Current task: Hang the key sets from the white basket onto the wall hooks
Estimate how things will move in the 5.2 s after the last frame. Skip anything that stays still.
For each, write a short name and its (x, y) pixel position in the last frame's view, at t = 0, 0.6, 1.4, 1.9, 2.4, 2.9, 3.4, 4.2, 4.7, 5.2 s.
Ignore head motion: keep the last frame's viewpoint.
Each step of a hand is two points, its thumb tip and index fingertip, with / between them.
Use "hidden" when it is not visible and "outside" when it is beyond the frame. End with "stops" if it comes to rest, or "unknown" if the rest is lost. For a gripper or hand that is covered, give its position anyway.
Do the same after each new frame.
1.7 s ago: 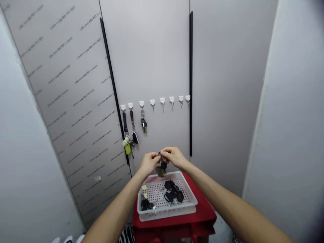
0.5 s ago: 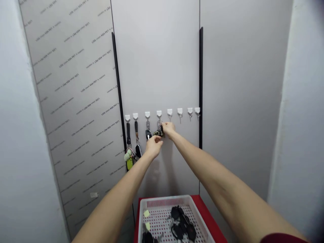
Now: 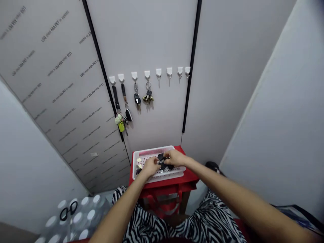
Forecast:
small bunch of black-headed keys: (163, 164) (161, 165) (157, 158) (160, 160) (159, 162) (161, 158) (164, 145) (160, 80) (161, 85) (160, 87)
left hand: (160, 165)/(160, 161) (160, 169)/(158, 164) (155, 155)/(154, 157) (160, 160)/(159, 162) (159, 159)/(159, 162) (159, 155)/(160, 158) (164, 139)/(165, 140) (159, 83)/(159, 77) (159, 90)/(161, 84) (157, 120)/(160, 118)
right hand: (165, 160)/(162, 158) (165, 163)/(163, 164) (162, 164)/(157, 157) (162, 163)/(158, 157) (163, 162)/(160, 161) (162, 163)/(157, 157) (165, 144)/(163, 142) (159, 73)/(159, 78) (160, 79)/(160, 83) (163, 114)/(162, 111)

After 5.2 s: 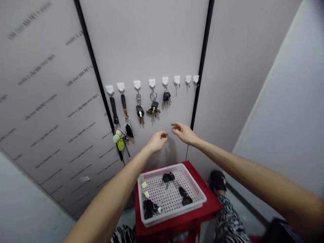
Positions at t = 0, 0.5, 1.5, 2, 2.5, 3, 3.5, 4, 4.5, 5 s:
bunch of large black-headed keys: (168, 178) (171, 178) (178, 162) (183, 135) (180, 92) (178, 98) stops
black key with small oval fob: (153, 208) (153, 208) (153, 208) (153, 208) (153, 208) (153, 208) (154, 210) (159, 203) (169, 162) (178, 146)
left hand: (167, 139)/(169, 135) (165, 182)/(169, 175) (180, 161)/(180, 162) (185, 128)/(185, 128) (187, 99)/(185, 91) (174, 173)/(173, 168) (155, 213)/(160, 208) (155, 202)/(159, 202) (171, 161)/(171, 160) (174, 147)/(173, 146)
right hand: (173, 131)/(170, 126) (174, 180)/(168, 176) (189, 156)/(183, 155) (191, 128)/(188, 132) (184, 85)/(181, 90) (182, 150)/(176, 147) (184, 191)/(181, 194) (171, 203)/(165, 201) (175, 165)/(170, 161) (185, 138)/(184, 140)

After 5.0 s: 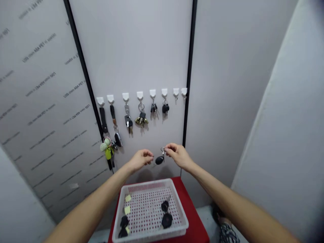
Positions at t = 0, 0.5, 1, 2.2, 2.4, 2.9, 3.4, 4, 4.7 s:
black key with small oval fob: (160, 158) (169, 131) (176, 112) stops
black car key with round fob: (167, 217) (167, 217) (167, 217) (166, 173) (172, 148) (185, 105) (183, 107) stops
left hand: (154, 159)/(154, 158) (177, 122)/(178, 117) (171, 136)/(172, 133) (163, 168)/(164, 171) (169, 146)/(170, 142) (181, 122)/(180, 114) (160, 136)/(159, 130) (126, 114)/(101, 88) (96, 122)/(68, 88)

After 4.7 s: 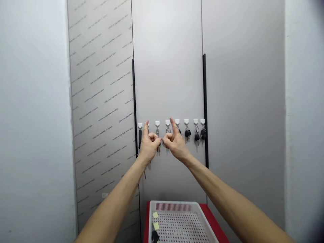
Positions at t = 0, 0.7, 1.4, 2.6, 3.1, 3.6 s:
key set with lime green fob, bow and black strap: (140, 142) (141, 163) (143, 149) (144, 128) (158, 164) (171, 197)
black and silver fob with leather strap: (150, 155) (149, 155) (142, 141) (142, 121) (154, 159) hidden
black keys with silver clip: (158, 137) (158, 141) (157, 128) hidden (173, 212) hidden
bunch of brass keys on large ring: (168, 132) (168, 132) (168, 132) (168, 132) (168, 140) hidden
left hand: (161, 139)/(147, 122) (148, 147)/(139, 141) (140, 133)/(139, 130) (137, 113)/(138, 113) (155, 140)/(155, 143) (175, 210)/(180, 210)
right hand: (164, 140)/(172, 120) (158, 144)/(160, 140) (162, 125)/(159, 127) (178, 217)/(180, 223) (171, 141)/(173, 138) unknown

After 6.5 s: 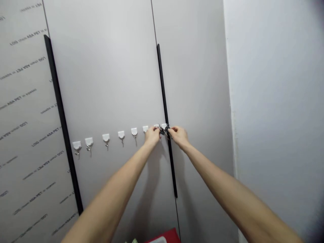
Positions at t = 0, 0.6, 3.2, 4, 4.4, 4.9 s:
black key with small oval fob: (161, 130) (158, 143) hidden hidden hidden hidden
black car key with round fob: (169, 132) (161, 176) hidden hidden hidden hidden
left hand: (158, 130)/(160, 131) (156, 143)/(157, 148) outside/(106, 235) outside outside (111, 179)/(115, 203)
right hand: (168, 129)/(167, 131) (162, 177)/(162, 179) unknown

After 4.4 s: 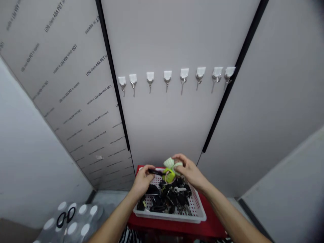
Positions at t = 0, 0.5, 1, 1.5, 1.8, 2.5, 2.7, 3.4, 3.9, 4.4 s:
key set with lime green fob, bow and black strap: (170, 173) (171, 185) (171, 185) (171, 175) (170, 179) (167, 157) (159, 156) (164, 163) (161, 167) (162, 172)
left hand: (152, 173)/(154, 168) (161, 117)/(166, 136) (160, 131)/(163, 148) (157, 185)/(160, 182) (164, 187)/(168, 179) (169, 170)/(168, 160) (160, 162)/(161, 158) (163, 178)/(167, 165) (157, 156)/(161, 159) (152, 157)/(148, 149)
right hand: (175, 167)/(173, 161) (180, 118)/(179, 137) (173, 130)/(174, 148) (168, 194)/(165, 190) (169, 168)/(168, 173) (176, 137)/(176, 139) (173, 137)/(172, 139) (164, 153)/(166, 149) (163, 170)/(160, 170) (161, 154)/(158, 155)

